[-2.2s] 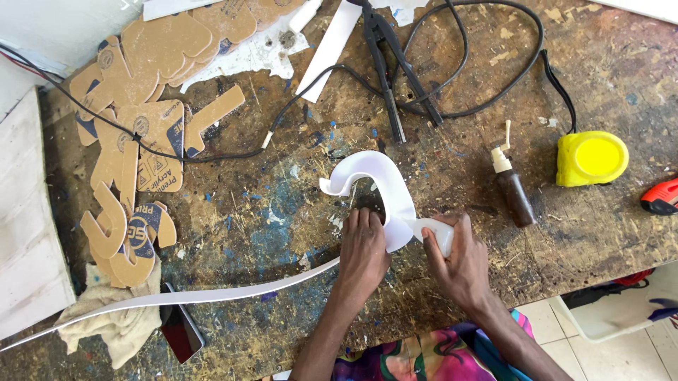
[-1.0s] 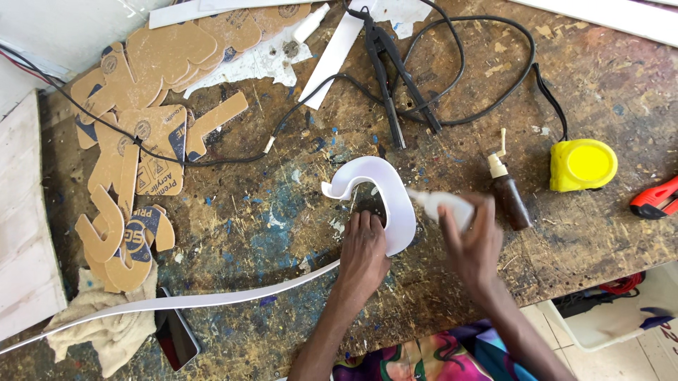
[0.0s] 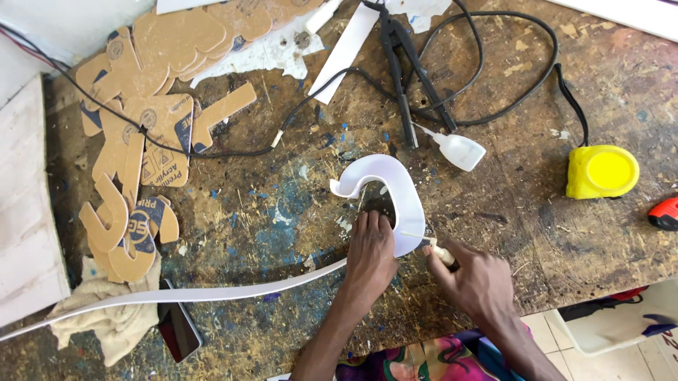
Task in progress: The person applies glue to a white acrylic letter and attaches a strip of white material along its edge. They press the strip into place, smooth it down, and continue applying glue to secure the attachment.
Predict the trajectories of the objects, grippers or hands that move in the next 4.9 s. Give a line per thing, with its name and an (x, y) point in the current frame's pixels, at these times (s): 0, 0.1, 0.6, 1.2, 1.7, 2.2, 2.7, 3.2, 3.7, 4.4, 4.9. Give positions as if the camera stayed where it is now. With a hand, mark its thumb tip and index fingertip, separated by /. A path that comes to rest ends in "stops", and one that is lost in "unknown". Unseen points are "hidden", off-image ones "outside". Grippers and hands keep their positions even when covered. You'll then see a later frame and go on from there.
white glue bottle: (460, 150) (460, 150) (460, 150) (460, 150) (492, 170) (483, 174) stops
brown spray bottle: (443, 254) (444, 253) (451, 224) (527, 155) stops
white acrylic letter: (398, 188) (398, 189) (398, 189) (400, 187) (406, 187) (410, 187) (403, 183) (399, 181) (398, 181) (389, 178) (394, 180)
long white strip: (203, 293) (202, 292) (204, 293) (209, 292) (211, 291) (218, 288) (218, 285) (241, 279) (245, 273) stops
left hand: (389, 258)/(383, 216) (390, 258)/(383, 217) (387, 259)/(382, 221) (392, 256)/(383, 222) (404, 255)/(394, 221) (399, 255)/(394, 222) (396, 258)/(394, 224) (379, 250)/(385, 229) (377, 239)/(380, 225) (387, 234)/(387, 216) (385, 249)/(395, 223)
right hand: (428, 254)/(437, 244) (430, 247)/(438, 247) (436, 222)/(450, 226) (443, 177)/(465, 145) (477, 179)/(504, 167) (467, 212)/(484, 199) (408, 224)/(427, 214) (414, 230)/(431, 217) (416, 232)/(433, 216) (415, 208)/(426, 206) (416, 218)/(424, 211)

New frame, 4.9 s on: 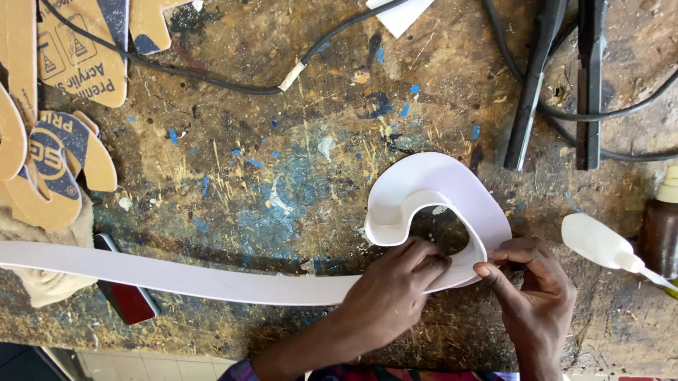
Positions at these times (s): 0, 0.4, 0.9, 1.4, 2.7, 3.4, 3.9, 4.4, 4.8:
white glue bottle: (600, 242) (600, 242) (600, 242) (600, 242) (600, 242) (600, 242) (600, 242) (600, 242) (532, 299)
white acrylic letter: (462, 196) (463, 197) (463, 198) (464, 196) (461, 191) (457, 192) (459, 193) (476, 204) (479, 207)
long white strip: (228, 286) (233, 279) (230, 282) (226, 282) (224, 285) (223, 285) (222, 285) (183, 300) (145, 319)
left hand: (423, 291)/(448, 265) (427, 284)/(448, 257) (434, 277)/(444, 254) (425, 272)/(437, 256) (425, 270)/(435, 253) (431, 269)/(433, 254) (428, 269)/(437, 250) (419, 266)/(442, 248) (412, 266)/(436, 243)
right hand: (477, 264)/(491, 257) (478, 266)/(488, 261) (477, 266)/(487, 259) (478, 263)/(487, 258) (485, 255)/(493, 256) (485, 253)/(494, 252) (481, 253)/(492, 250) (582, 253)/outside (522, 322)/(548, 283)

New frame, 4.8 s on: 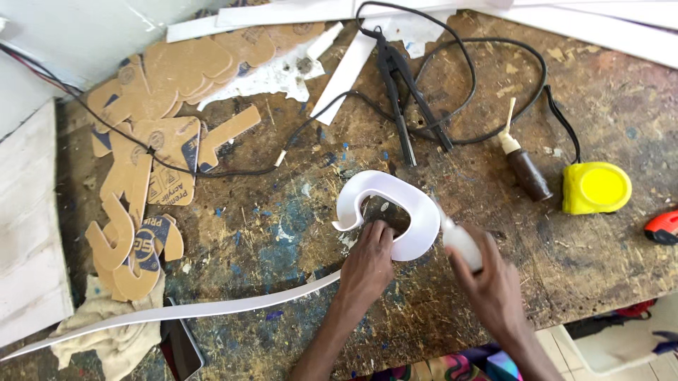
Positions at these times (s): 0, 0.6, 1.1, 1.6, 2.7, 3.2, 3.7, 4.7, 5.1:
white glue bottle: (461, 244) (456, 257) (449, 266) (449, 267) (440, 177) stops
brown spray bottle: (525, 171) (525, 171) (525, 171) (525, 171) (515, 151) (512, 214) (466, 265) (501, 207) (490, 206)
white acrylic letter: (408, 200) (409, 201) (409, 201) (410, 200) (401, 196) (402, 197) (405, 197) (396, 195) (391, 192)
long white strip: (201, 309) (197, 314) (194, 314) (194, 314) (189, 316) (192, 313) (189, 316) (197, 313) (203, 309)
right hand: (450, 255)/(465, 229) (448, 259)/(458, 248) (440, 264)/(450, 255) (440, 267)/(450, 257) (495, 179)/(518, 152) (518, 214)/(515, 190) (447, 268)/(461, 284) (474, 215)/(515, 192) (420, 263)/(441, 224)

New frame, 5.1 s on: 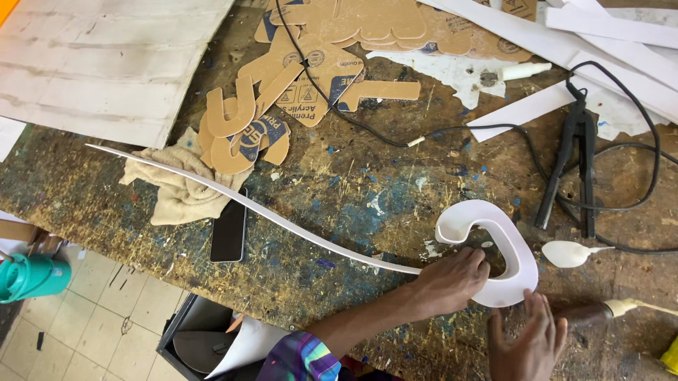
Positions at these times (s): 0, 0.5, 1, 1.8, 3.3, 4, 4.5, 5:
long white strip: (275, 218) (274, 217) (276, 214) (289, 224) (333, 217) (333, 215) (342, 208) (329, 212)
left hand: (461, 287)/(478, 270) (461, 286)/(475, 275) (458, 282)/(473, 277) (464, 294)/(475, 272) (474, 279)/(478, 272) (477, 288)/(482, 276) (485, 284)/(487, 281) (469, 283)/(480, 277)
right hand: (494, 312)/(538, 294) (490, 321)/(549, 300) (484, 318)/(539, 286) (515, 308)/(548, 274) (513, 287)/(524, 286) (513, 303)/(518, 292) (515, 305)/(510, 291) (516, 308)/(509, 302)

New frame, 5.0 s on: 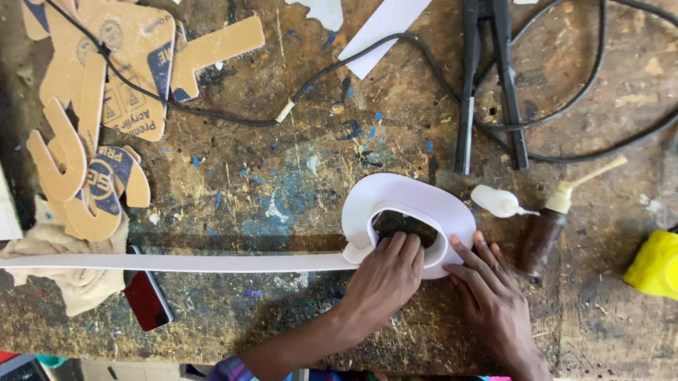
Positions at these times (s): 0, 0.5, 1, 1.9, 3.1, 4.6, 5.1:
white glue bottle: (497, 201) (497, 201) (505, 208) (470, 300) (486, 295) (544, 179) (544, 179)
brown spray bottle: (542, 238) (542, 238) (542, 238) (542, 238) (542, 238) (469, 324) (530, 279)
long white strip: (207, 264) (170, 279) (151, 286) (158, 288) stops
left hand: (403, 261)/(413, 252) (391, 255)/(406, 247) stops
right hand: (456, 277)/(448, 272) (462, 280)/(453, 262) (484, 229)/(513, 220) (459, 308)/(473, 298) (480, 306)/(493, 292) (453, 320)/(474, 353) (500, 285)/(540, 278)

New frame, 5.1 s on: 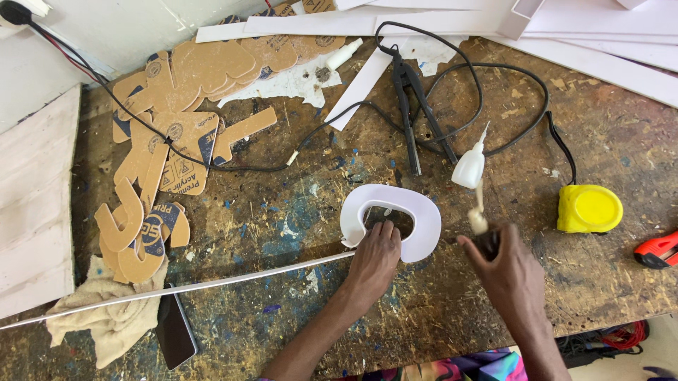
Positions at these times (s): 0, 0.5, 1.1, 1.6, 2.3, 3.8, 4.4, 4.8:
brown spray bottle: (485, 241) (502, 230) stops
long white strip: (201, 285) (205, 281) (216, 277) (230, 273) (249, 259) (239, 269) (218, 284) (210, 288)
left hand: (383, 251)/(394, 236) (384, 250)/(389, 240) (390, 248)/(396, 240) (389, 253)/(392, 241) (395, 250)/(396, 242) (395, 237)/(389, 237) (389, 244)/(389, 233) (382, 249)/(378, 242)
right hand: (460, 244)/(491, 237) (422, 233)/(418, 224) (416, 238)/(415, 238) (433, 258)/(418, 250) (423, 255)/(408, 244) (440, 257)/(412, 248) (417, 246)/(408, 245) (410, 244)/(408, 240)

